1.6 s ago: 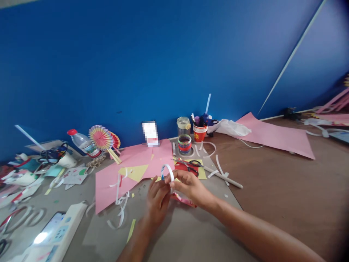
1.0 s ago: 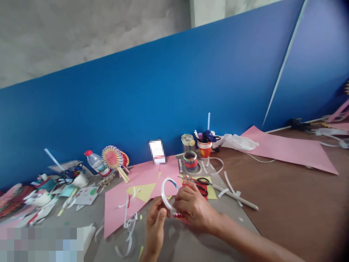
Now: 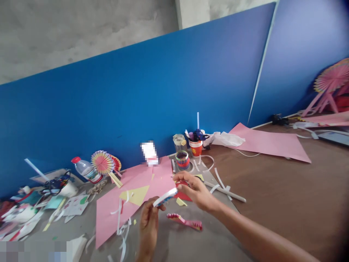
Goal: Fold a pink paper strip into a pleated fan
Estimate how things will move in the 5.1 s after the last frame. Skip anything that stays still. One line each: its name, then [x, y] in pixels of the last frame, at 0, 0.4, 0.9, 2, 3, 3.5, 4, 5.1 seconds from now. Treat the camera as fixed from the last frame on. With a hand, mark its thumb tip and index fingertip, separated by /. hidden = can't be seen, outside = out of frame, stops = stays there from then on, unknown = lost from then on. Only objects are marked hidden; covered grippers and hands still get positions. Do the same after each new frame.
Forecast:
white tape roll: [165, 197] [162, 199] [165, 194] [162, 201] [167, 200] [170, 198] [166, 203] [175, 185]
left hand: [156, 207]/[158, 201] [154, 202]/[157, 199] [158, 204]/[160, 203] [157, 206]/[159, 205] [161, 211]/[167, 217] [163, 212]/[168, 210] [157, 203]/[158, 195] [169, 217]/[169, 200]
right hand: [178, 186]/[173, 184] [175, 201]/[169, 205] [176, 195]/[170, 192] [173, 210]/[167, 215] [174, 208]/[170, 206] [185, 186]/[185, 189] [172, 210]/[176, 219] [173, 199]/[173, 203]

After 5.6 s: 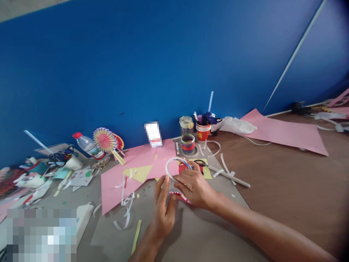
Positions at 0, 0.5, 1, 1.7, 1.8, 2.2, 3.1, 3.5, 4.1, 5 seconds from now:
white tape roll: [179, 169] [176, 187] [175, 187] [184, 199] [185, 200] [188, 201] [191, 205] [193, 200] [195, 190] [193, 181]
left hand: [172, 195]/[169, 179] [167, 192]/[170, 185] [166, 192]/[171, 185] [169, 202]/[178, 198] [169, 202]/[178, 195] [175, 202]/[182, 200] [177, 204]/[189, 198] [175, 202]/[184, 199] [169, 194]/[174, 193] [169, 189]/[170, 188]
right hand: [177, 181]/[179, 188] [180, 189]/[188, 196] [181, 190]/[185, 198] [183, 194]/[184, 203] [184, 192]/[183, 200] [186, 195]/[187, 203] [190, 196]/[186, 207] [189, 194]/[186, 202] [192, 181]/[191, 189] [189, 168]/[187, 171]

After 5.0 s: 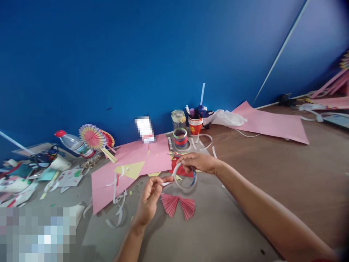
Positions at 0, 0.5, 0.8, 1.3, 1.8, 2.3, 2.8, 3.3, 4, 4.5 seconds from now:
white tape roll: [185, 175] [183, 181] [183, 181] [178, 173] [178, 173] [173, 169] [175, 164] [191, 141] [187, 155] [187, 155]
pink pleated paper fan: [179, 205] [179, 205] [179, 205] [179, 205] [179, 205] [179, 205] [179, 205] [179, 205] [175, 205] [180, 190]
short strip of white tape: hidden hidden hidden hidden [163, 179] [165, 179] [166, 179] [161, 169] [158, 170] [150, 171]
left hand: [160, 185]/[162, 184] [163, 185]/[163, 180] [163, 184]/[162, 178] [160, 184]/[160, 179] [159, 182]/[156, 180] [159, 182]/[159, 183] [161, 187]/[162, 187] [150, 179]/[151, 175] [147, 183]/[152, 178] [140, 184]/[145, 181]
right hand: [180, 163]/[178, 166] [178, 159]/[177, 162] [176, 178]/[183, 181] [177, 180]/[181, 182] [175, 176]/[178, 183] [181, 177]/[177, 179] [179, 173]/[179, 177] [187, 150]/[186, 153] [181, 201]/[177, 196] [178, 184]/[180, 187]

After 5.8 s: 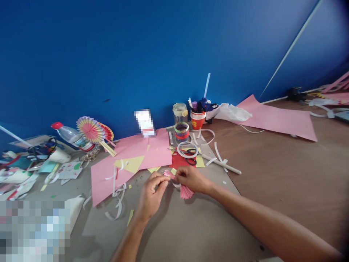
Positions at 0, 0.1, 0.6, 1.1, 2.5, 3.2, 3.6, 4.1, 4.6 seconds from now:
short strip of white tape: [174, 184] [175, 184] [171, 180] [176, 186] [171, 177] [171, 178] [173, 183] [171, 179] [172, 180]
left hand: [167, 181]/[171, 180] [166, 180]/[170, 177] [159, 180]/[163, 179] [169, 186]/[172, 184] [167, 177]/[164, 175] [165, 178]/[160, 180] [168, 181]/[165, 183] [166, 178]/[163, 181] [166, 178]/[164, 180]

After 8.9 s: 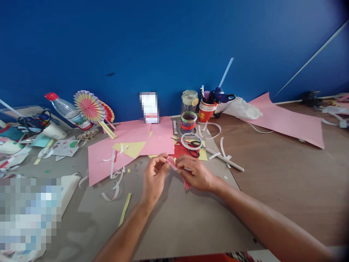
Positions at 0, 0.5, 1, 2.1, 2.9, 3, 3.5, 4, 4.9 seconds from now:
pink pleated paper fan: [180, 173] [179, 172] [179, 172] [176, 176] [174, 164] [174, 164] [176, 166] [167, 178] [160, 175]
left hand: [170, 163]/[166, 162] [170, 164]/[166, 159] [173, 164]/[167, 155] [171, 161]/[173, 158] [172, 168]/[177, 165] [172, 168]/[177, 166] [174, 169]/[178, 172] [174, 165]/[175, 175] [163, 156]/[166, 160]
right hand: [180, 169]/[178, 172] [180, 169]/[177, 172] [179, 169]/[178, 172] [172, 169]/[174, 171] [180, 167]/[175, 163] [180, 166]/[175, 163] [180, 166]/[179, 169] [189, 154]/[188, 156] [185, 171]/[181, 170]

